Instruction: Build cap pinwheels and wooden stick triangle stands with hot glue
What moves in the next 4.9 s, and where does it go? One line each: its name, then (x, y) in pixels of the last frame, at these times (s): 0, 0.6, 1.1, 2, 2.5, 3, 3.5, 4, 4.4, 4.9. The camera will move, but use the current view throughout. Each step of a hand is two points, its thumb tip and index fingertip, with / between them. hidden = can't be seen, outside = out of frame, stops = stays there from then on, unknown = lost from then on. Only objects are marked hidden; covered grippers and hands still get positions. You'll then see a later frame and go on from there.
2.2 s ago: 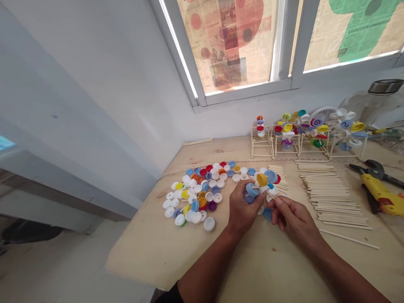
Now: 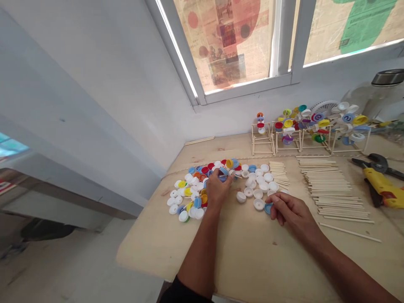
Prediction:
bottle cap pinwheel: (227, 170) (230, 172) (232, 174) (237, 176) (238, 178) (238, 180) stops
left hand: (233, 175)/(227, 175) (235, 178)/(230, 178) (234, 179)/(230, 171) (236, 185)/(233, 167) (240, 187)/(237, 170) (239, 189)/(237, 169) (240, 193)/(237, 170) (229, 171)/(229, 165) (244, 182)/(249, 187) (279, 218)/(281, 198)
right hand: (272, 196)/(266, 204) (271, 197)/(267, 207) (270, 198)/(267, 207) (269, 199)/(268, 209) (269, 199)/(269, 210) (269, 199)/(268, 210) (269, 199)/(268, 210) (273, 194)/(269, 202) (302, 177)/(293, 186) (325, 170)/(313, 175)

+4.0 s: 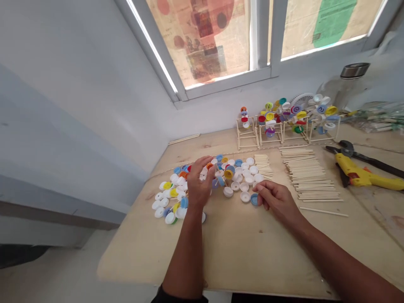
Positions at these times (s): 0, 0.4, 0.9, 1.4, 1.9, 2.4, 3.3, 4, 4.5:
left hand: (213, 168)/(213, 162) (227, 177)/(233, 182) (264, 208)/(265, 188) (272, 200)/(273, 186) (268, 197)/(268, 187) (269, 197)/(267, 184) (267, 196)/(266, 191) stops
right hand: (256, 186)/(253, 194) (281, 167)/(274, 176) (301, 158)/(292, 164) (301, 161)/(292, 165) (297, 163)/(289, 168) (286, 168)/(278, 174) (283, 170)/(276, 174) stops

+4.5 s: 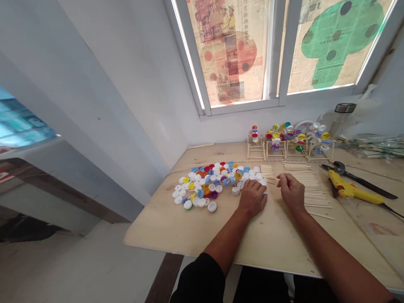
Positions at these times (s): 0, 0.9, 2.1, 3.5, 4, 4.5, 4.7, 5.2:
thin wooden stick: hidden hidden hidden (273, 189) (269, 191) (268, 180) stops
thin wooden stick: hidden hidden hidden hidden hidden (273, 181) (273, 191) (277, 190)
left hand: (266, 196)/(267, 192) (263, 192)/(265, 192) (265, 194)/(269, 192) (274, 192)/(279, 189) (271, 190)/(276, 189) (269, 186)/(270, 177) (272, 190)/(271, 177) (271, 185)/(272, 178)
right hand: (281, 175)/(278, 180) (293, 179)/(289, 181) (311, 207)/(306, 206) (283, 189)/(281, 191) (283, 201)/(284, 207) (272, 180)/(272, 184) (271, 178)/(272, 183) (272, 176)/(272, 181)

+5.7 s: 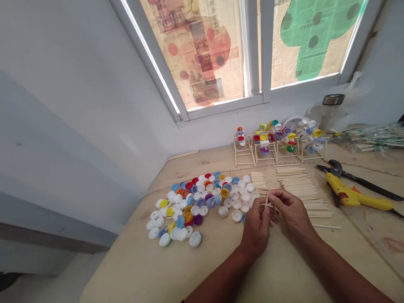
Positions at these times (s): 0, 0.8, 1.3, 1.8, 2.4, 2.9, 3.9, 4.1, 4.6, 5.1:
thin wooden stick: (266, 203) (266, 203) (265, 203) (265, 214) (267, 218) (267, 217) (269, 213) (269, 212) (268, 209) (266, 206)
thin wooden stick: (273, 207) (273, 214) (270, 210) (272, 215) (272, 219) (271, 218) (271, 211) stops
left hand: (270, 208)/(273, 206) (270, 209)/(272, 216) (268, 205)/(271, 214) (270, 204)/(274, 215) (268, 203)/(279, 214) (269, 204)/(275, 218) (274, 210)/(276, 223) (274, 210)/(277, 222) stops

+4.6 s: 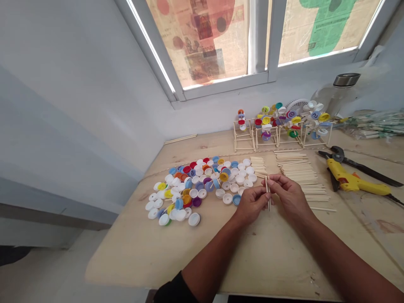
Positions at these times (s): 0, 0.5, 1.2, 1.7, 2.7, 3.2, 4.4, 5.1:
thin wooden stick: (267, 193) (266, 191) (267, 194) (264, 192) (265, 191) (264, 191) (259, 185) (259, 183)
thin wooden stick: (270, 196) (269, 195) (268, 195) (269, 194) (270, 198) (267, 192) (265, 189) (266, 186)
left hand: (274, 195)/(274, 203) (273, 192)/(274, 203) (274, 193)/(272, 200) (271, 190)/(272, 195) (271, 191)/(267, 202) (269, 189)/(266, 198) (262, 190)/(263, 194) (261, 184)/(265, 191)

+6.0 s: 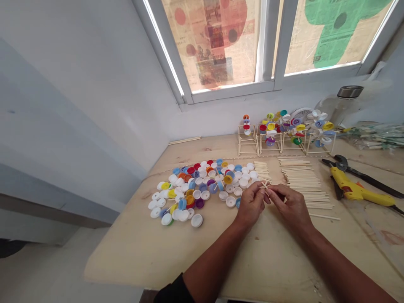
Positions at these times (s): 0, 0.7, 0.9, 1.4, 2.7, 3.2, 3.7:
thin wooden stick: (270, 190) (271, 191) (271, 193) (266, 195) (273, 201) (274, 202) (269, 199)
yellow hot glue gun: (353, 189) (353, 189) (353, 189) (353, 189) (354, 189) (353, 177) (301, 180)
left hand: (268, 188)/(271, 185) (268, 186)/(272, 184) (268, 186)/(274, 189) (261, 183)/(265, 184) (268, 186)/(270, 188) (268, 186)/(272, 190) (266, 185)/(269, 196)
right hand: (268, 192)/(266, 197) (269, 191)/(270, 203) (268, 191)/(271, 204) (267, 193)/(265, 203) (375, 201)/(369, 189) (357, 189)/(358, 181) (293, 187)/(288, 189)

